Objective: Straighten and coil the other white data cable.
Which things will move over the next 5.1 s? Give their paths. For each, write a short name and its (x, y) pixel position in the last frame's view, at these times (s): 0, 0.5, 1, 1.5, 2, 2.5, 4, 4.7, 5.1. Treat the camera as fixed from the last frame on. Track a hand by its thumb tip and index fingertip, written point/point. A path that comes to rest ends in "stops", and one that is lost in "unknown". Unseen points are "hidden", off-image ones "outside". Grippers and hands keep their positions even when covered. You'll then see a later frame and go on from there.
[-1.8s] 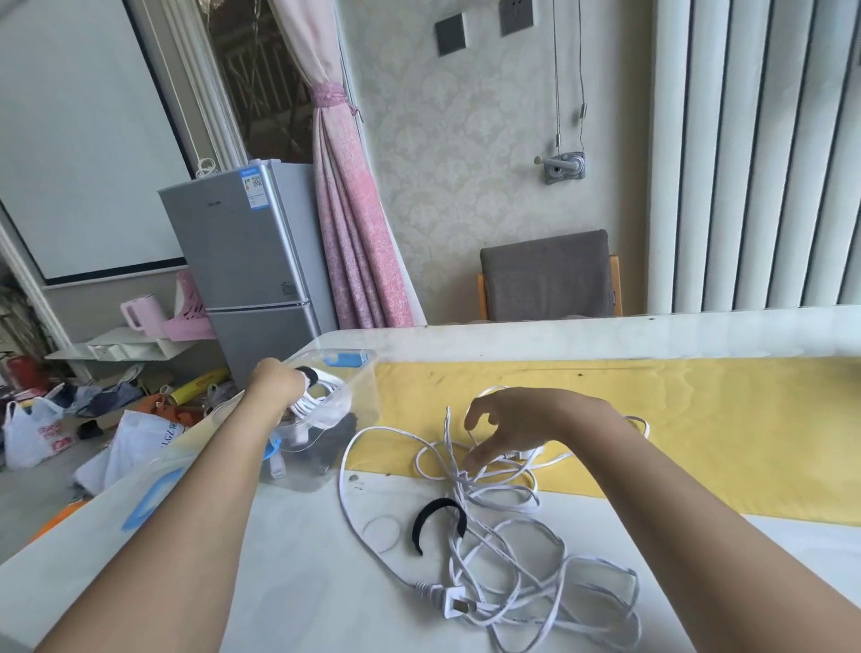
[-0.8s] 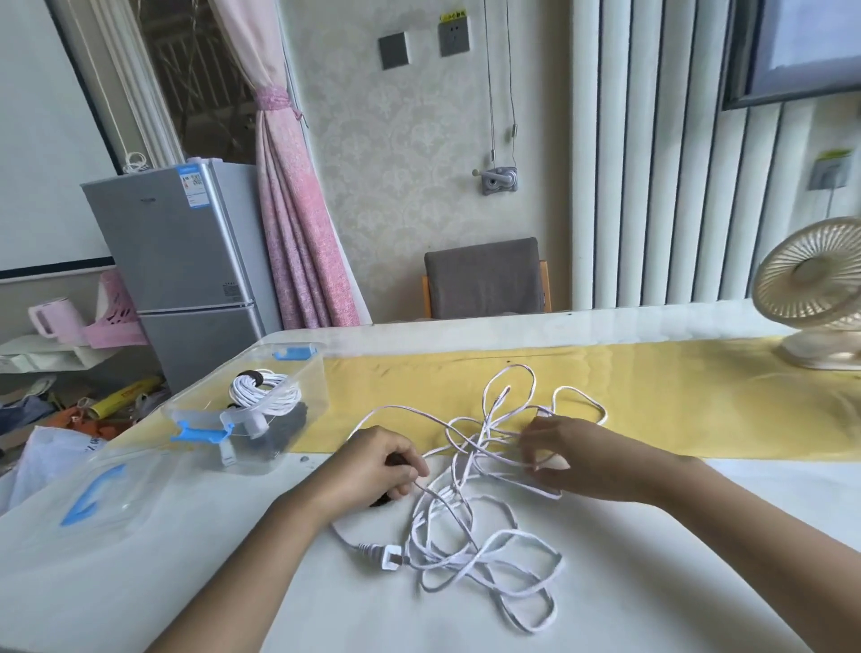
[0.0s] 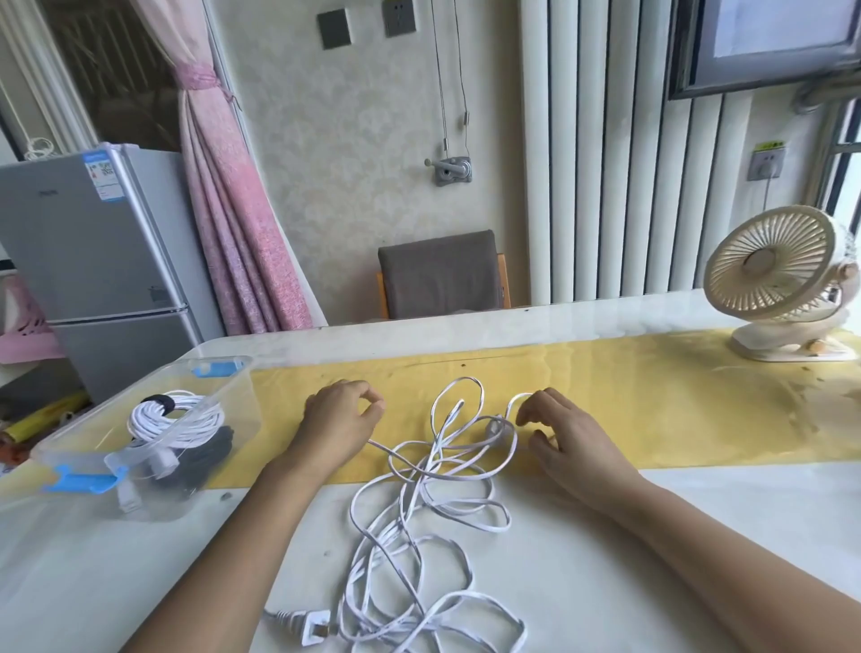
long loose white cable: (424, 512) (422, 517) (463, 493) (517, 493) (458, 454) (393, 423) (453, 494) (458, 491) (472, 503)
left hand: (386, 402)/(385, 404) (430, 413)/(439, 456) (305, 397)/(324, 384) (554, 451)/(527, 450) (462, 401)/(459, 416) (383, 374)/(397, 370) (477, 392)/(471, 422) (485, 426)/(466, 446) (498, 425)/(487, 418)
right hand: (535, 435)/(514, 426) (469, 483)/(458, 463) (660, 337)/(656, 342) (596, 432)/(569, 429) (655, 309)/(645, 348) (655, 398)/(629, 365) (604, 353)/(586, 310) (707, 319)/(677, 325) (492, 420)/(494, 429)

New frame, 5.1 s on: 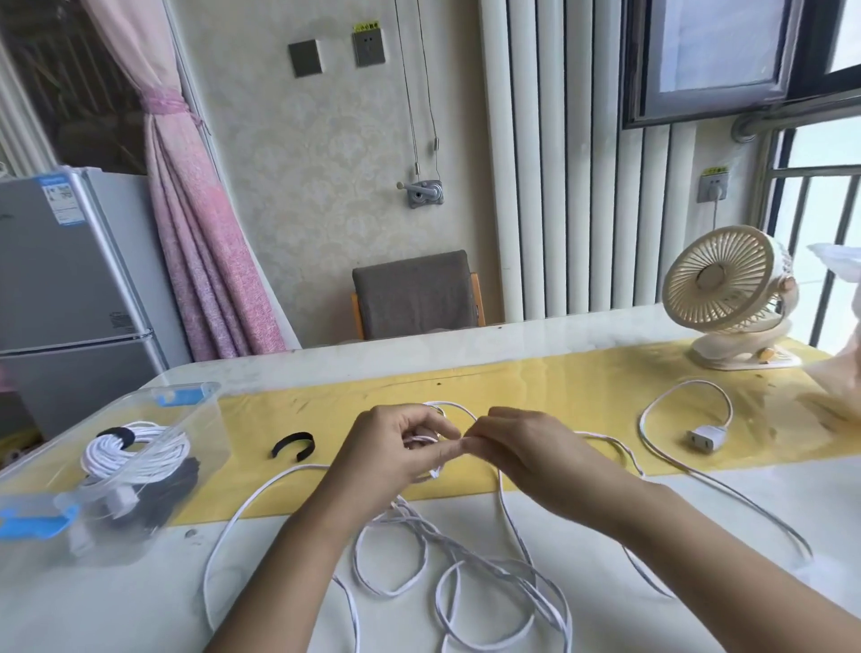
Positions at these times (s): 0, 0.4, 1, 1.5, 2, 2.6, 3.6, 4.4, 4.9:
long loose white cable: (451, 525) (511, 463) (535, 461) (557, 487) (497, 370) (528, 449) (522, 453) (532, 418) (580, 466)
left hand: (472, 444)/(462, 437) (367, 363)/(360, 400) (306, 393)/(330, 396) (527, 396)/(508, 359) (294, 261)/(301, 263) (282, 494)/(287, 464) (529, 378)/(532, 377) (257, 409)/(255, 387) (664, 353)/(661, 362)
right hand: (467, 438)/(469, 447) (690, 298)/(658, 309) (627, 410)/(598, 361) (564, 337)/(531, 357) (746, 286)/(734, 305) (694, 411)/(691, 396) (554, 347)/(544, 376) (785, 268)/(734, 289) (671, 307)/(660, 350)

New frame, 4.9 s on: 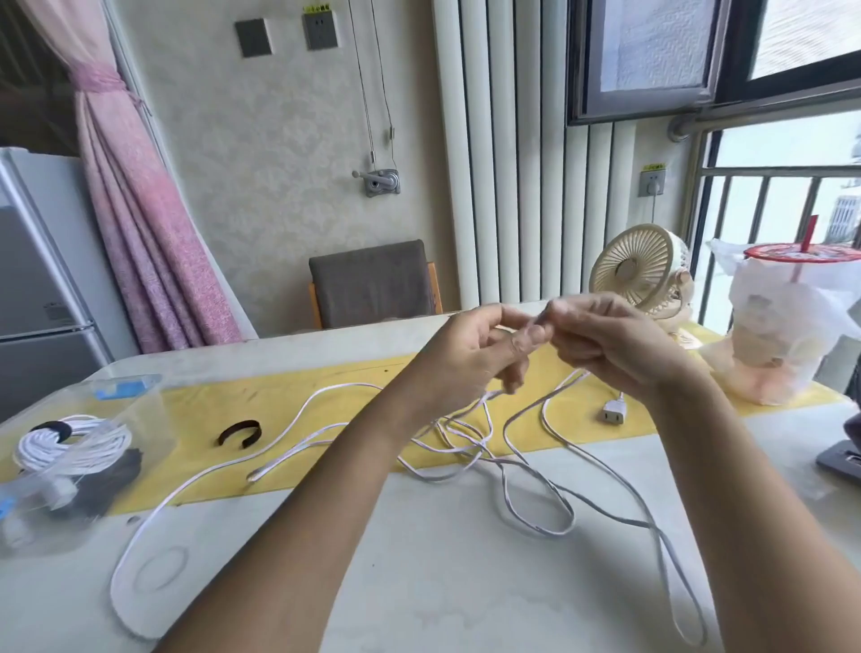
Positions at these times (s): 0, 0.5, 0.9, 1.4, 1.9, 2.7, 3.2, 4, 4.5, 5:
long loose white cable: (478, 438) (389, 362) (412, 419) (414, 444) (413, 455) (415, 413) (414, 421) (388, 442) (388, 393) (418, 399)
left hand: (548, 340)/(547, 348) (345, 348)/(338, 359) (364, 392)/(374, 384) (440, 426)/(435, 411) (393, 446)/(419, 461) (411, 424)/(416, 377) (409, 398)/(391, 390) (381, 365)/(403, 395) (168, 321)/(171, 312) (286, 374)/(280, 406)
right hand: (550, 301)/(546, 337) (601, 267)/(584, 292) (492, 366)/(477, 366) (433, 395)/(451, 423) (506, 310)/(505, 343) (432, 386)/(449, 379) (430, 382)/(436, 377) (369, 434)/(399, 454) (447, 348)/(434, 374) (526, 312)/(521, 335)

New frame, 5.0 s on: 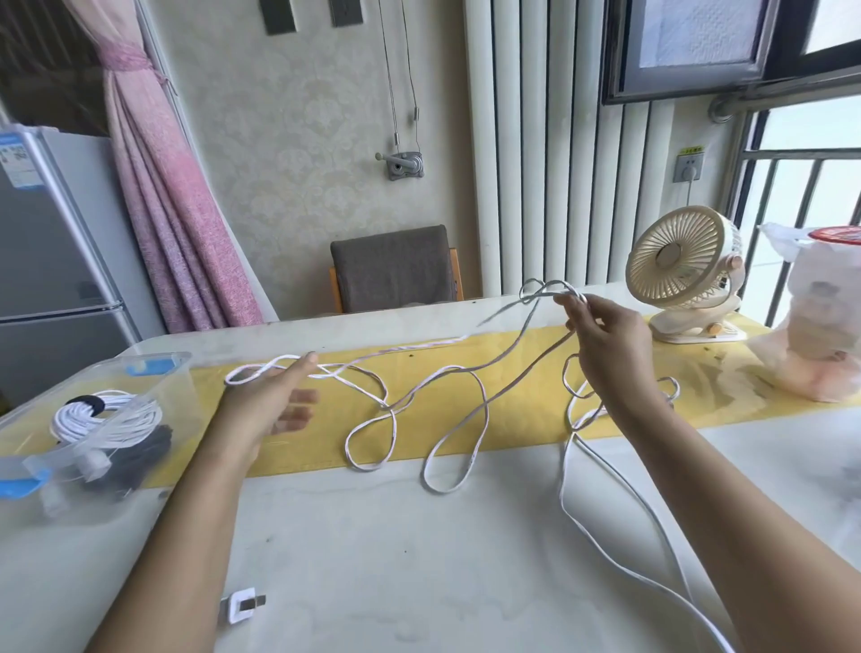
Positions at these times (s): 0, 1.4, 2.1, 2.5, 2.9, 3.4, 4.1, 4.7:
long loose white cable: (451, 384) (384, 371) (390, 412) (391, 414) (449, 369) (438, 416) (454, 419) (442, 435)
left hand: (316, 354)/(309, 387) (199, 357)/(252, 326) (254, 316)/(304, 303) (268, 316)/(304, 304) (255, 358)/(260, 350) (271, 408)/(258, 317) (436, 405)/(419, 437) (421, 396)/(422, 419)
right hand: (568, 295)/(560, 320) (477, 349)/(482, 355) (520, 383)/(503, 356) (439, 391)/(436, 408) (652, 294)/(627, 304) (604, 285)/(578, 295) (616, 283)/(601, 297) (438, 389)/(454, 407)

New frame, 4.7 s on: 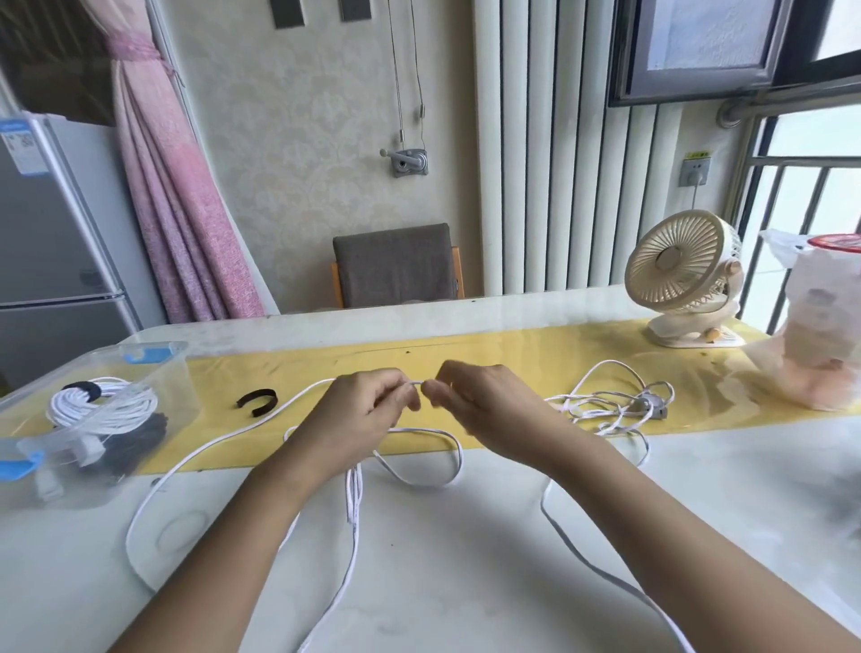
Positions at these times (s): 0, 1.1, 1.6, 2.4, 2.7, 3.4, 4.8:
long loose white cable: (430, 431) (403, 400) (528, 377) (521, 402) (544, 402) (541, 413) (499, 401)
left hand: (412, 391)/(411, 414) (390, 368)/(384, 388) (360, 363)/(360, 391) (374, 382)/(400, 393) (383, 375)/(382, 396) (330, 323)/(337, 345) (443, 455)/(378, 363)
right hand: (428, 385)/(444, 403) (431, 369)/(450, 411) (614, 315)/(601, 316) (484, 330)/(479, 337) (565, 306)/(553, 308) (424, 419)/(411, 424) (530, 395)/(497, 373)

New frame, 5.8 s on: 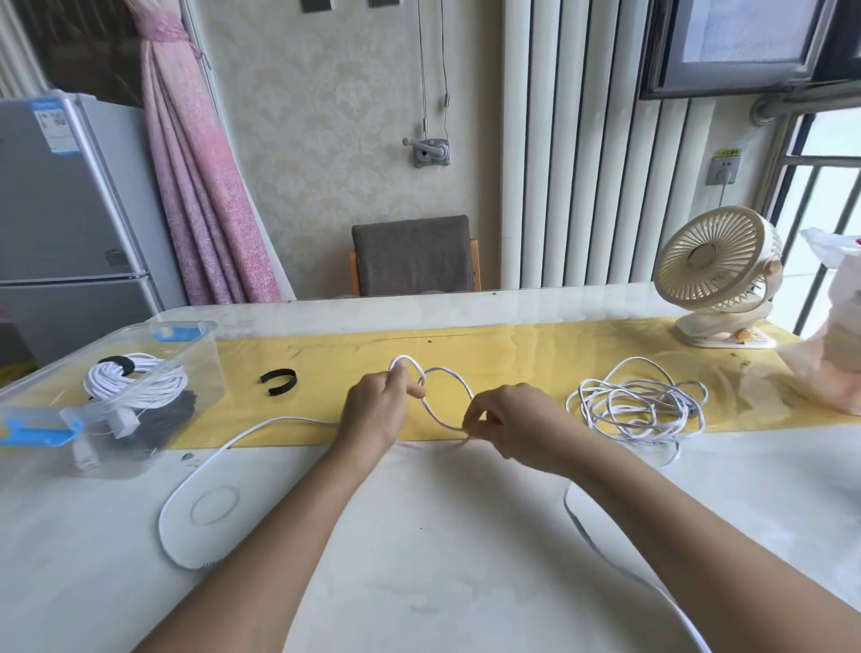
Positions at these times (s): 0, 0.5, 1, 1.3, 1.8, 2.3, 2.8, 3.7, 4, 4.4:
long loose white cable: (572, 411) (573, 389) (568, 404) (582, 408) (585, 400) (598, 413) (595, 417) (615, 407) (614, 403) (623, 404)
left hand: (395, 357)/(425, 390) (330, 331)/(357, 358) (388, 370)/(411, 416) (419, 377)/(423, 422) (362, 366)/(373, 384) (434, 409)/(438, 455) (424, 435)/(409, 447) (457, 409)/(441, 417) (418, 388)/(407, 359) (455, 368)/(427, 408)
right hand: (471, 416)/(466, 424) (627, 321)/(621, 322) (472, 394)/(472, 385) (449, 391)/(483, 406) (597, 310)/(617, 326) (471, 404)/(447, 413) (454, 443)/(445, 443) (514, 347)/(503, 346) (505, 358)/(495, 359) (539, 338)/(523, 350)

